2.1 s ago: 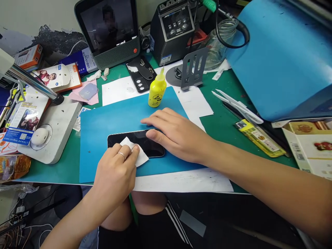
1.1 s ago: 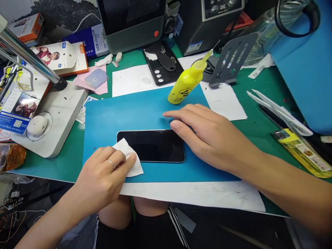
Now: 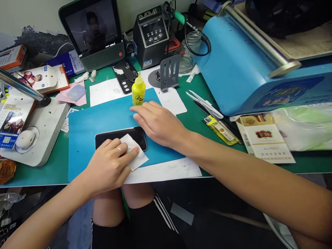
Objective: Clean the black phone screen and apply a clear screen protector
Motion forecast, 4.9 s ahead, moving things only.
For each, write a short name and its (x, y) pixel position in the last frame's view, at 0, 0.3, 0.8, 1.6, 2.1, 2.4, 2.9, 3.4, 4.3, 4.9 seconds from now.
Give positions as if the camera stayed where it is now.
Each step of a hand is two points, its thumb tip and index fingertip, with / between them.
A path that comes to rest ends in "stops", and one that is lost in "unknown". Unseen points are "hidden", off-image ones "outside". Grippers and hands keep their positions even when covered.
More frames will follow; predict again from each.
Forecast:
white cleaning cloth: (134, 152) (141, 147) (133, 149) (141, 144) (137, 147) (138, 145) (137, 140) (138, 135) (131, 145) (142, 143)
left hand: (129, 159)/(140, 149) (131, 160)/(143, 150) (127, 159)/(143, 148) (129, 154)/(144, 147) (128, 152)/(143, 147) (129, 149)/(144, 146) (129, 139)/(143, 134) (125, 139)/(138, 133) (125, 146)/(135, 135) (137, 154)/(142, 142)
right hand: (133, 116)/(129, 114) (135, 116)/(132, 120) (136, 114)/(132, 118) (133, 113)/(131, 117) (135, 112)/(131, 107) (135, 112)/(131, 107) (139, 113)/(134, 115) (137, 114)/(134, 116) stops

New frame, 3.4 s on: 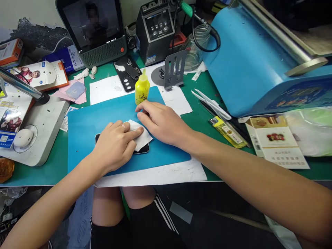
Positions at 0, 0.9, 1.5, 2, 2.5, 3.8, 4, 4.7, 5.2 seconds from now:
white cleaning cloth: (139, 136) (133, 146) (144, 145) (142, 148) (140, 153) (136, 154) (140, 152) (135, 151) (99, 162)
left hand: (126, 140)/(140, 133) (126, 147)/(136, 135) (139, 156)/(143, 143) (134, 153)/(145, 143) (126, 155)/(141, 149) (127, 156)/(143, 150) (128, 155)/(144, 148) (124, 154)/(139, 145) (92, 168)/(108, 157)

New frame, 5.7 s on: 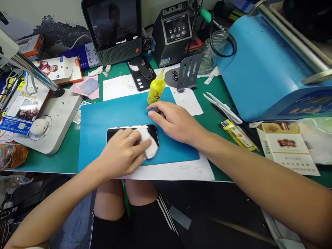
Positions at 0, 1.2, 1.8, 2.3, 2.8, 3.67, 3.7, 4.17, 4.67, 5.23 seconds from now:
white cleaning cloth: (147, 142) (106, 125) (98, 122) stops
black smartphone: (132, 137) (131, 140) (133, 125) (130, 129) (127, 137) (127, 148) (127, 148) (127, 153) stops
left hand: (144, 149)/(151, 142) (108, 124)/(113, 123) (123, 144)/(122, 115) (131, 158)/(127, 112) (132, 162)/(130, 116) (135, 168)/(137, 135) (135, 168)/(137, 135) (135, 172)/(139, 138) (136, 170)/(135, 144) (134, 173)/(131, 143)
right hand: (149, 112)/(146, 113) (135, 148)/(135, 131) (136, 135)/(135, 116) (127, 141)/(118, 116) (126, 144)/(116, 134) (129, 147)/(120, 147) (129, 147)/(120, 148) (128, 154)/(118, 152) (129, 154)/(127, 157) (126, 156)/(131, 158)

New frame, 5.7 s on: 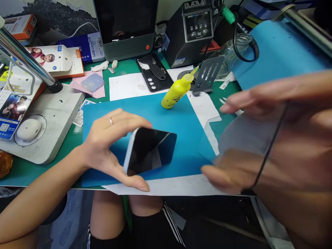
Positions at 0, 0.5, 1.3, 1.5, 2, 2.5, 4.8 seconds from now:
white cleaning cloth: (108, 125) (108, 125) (109, 127) (109, 127) (111, 126) hidden (118, 115)
black smartphone: (150, 151) (143, 159) (146, 156) stops
clear screen protector with black rim: (244, 147) (177, 118) (185, 117) (185, 119) (171, 119) (171, 118) (165, 120)
left hand: (157, 192)/(155, 133) (132, 182)/(119, 146) (120, 125)/(117, 111) (119, 126)/(116, 121) (119, 124)/(117, 119) (149, 126)/(159, 105) (120, 124)/(120, 116)
right hand: (194, 174)/(193, 135) (156, 135)/(147, 107) (157, 123)/(139, 111) (160, 122)/(140, 115) (163, 127)/(163, 114) (180, 131)/(182, 109) unknown

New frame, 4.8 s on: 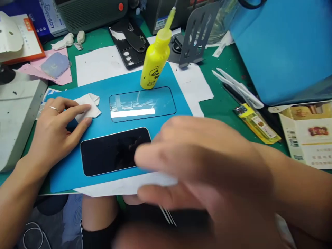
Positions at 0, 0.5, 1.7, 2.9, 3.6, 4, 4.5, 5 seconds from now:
white cleaning cloth: (87, 107) (95, 157) (94, 160) (88, 166) (97, 151) (87, 162) (82, 165) (81, 156)
left hand: (89, 117)/(90, 107) (79, 174)/(84, 174) (119, 192)/(107, 157) (111, 202)/(105, 167) (147, 190)/(111, 147) (129, 192)/(98, 154) (124, 197)/(98, 158) (118, 185)/(95, 149)

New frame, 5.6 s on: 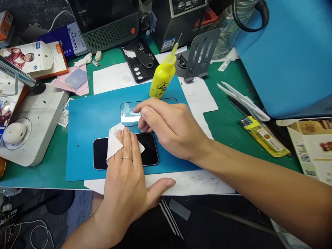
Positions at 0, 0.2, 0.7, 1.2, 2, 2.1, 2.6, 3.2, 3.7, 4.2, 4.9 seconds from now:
white cleaning cloth: (121, 141) (136, 139) (128, 156) (95, 159) (92, 159) (96, 159) (111, 175) (115, 171) (124, 170) (133, 165) (134, 174)
left hand: (176, 179)/(136, 134) (199, 184)/(150, 132) (168, 195)/(144, 153) (121, 187)/(109, 156) (118, 190)/(112, 156) (129, 195)/(117, 157) (114, 197)/(114, 169) (104, 194)/(109, 169) (115, 196)/(120, 169) (125, 193)/(128, 165) (123, 196)/(128, 169)
right hand: (141, 110)/(134, 121) (145, 110)/(139, 123) (144, 112)/(140, 126) (142, 115)/(140, 129) (135, 129)/(133, 123) (134, 129)/(133, 123) (134, 129)/(132, 124) (133, 130)/(129, 126) stops

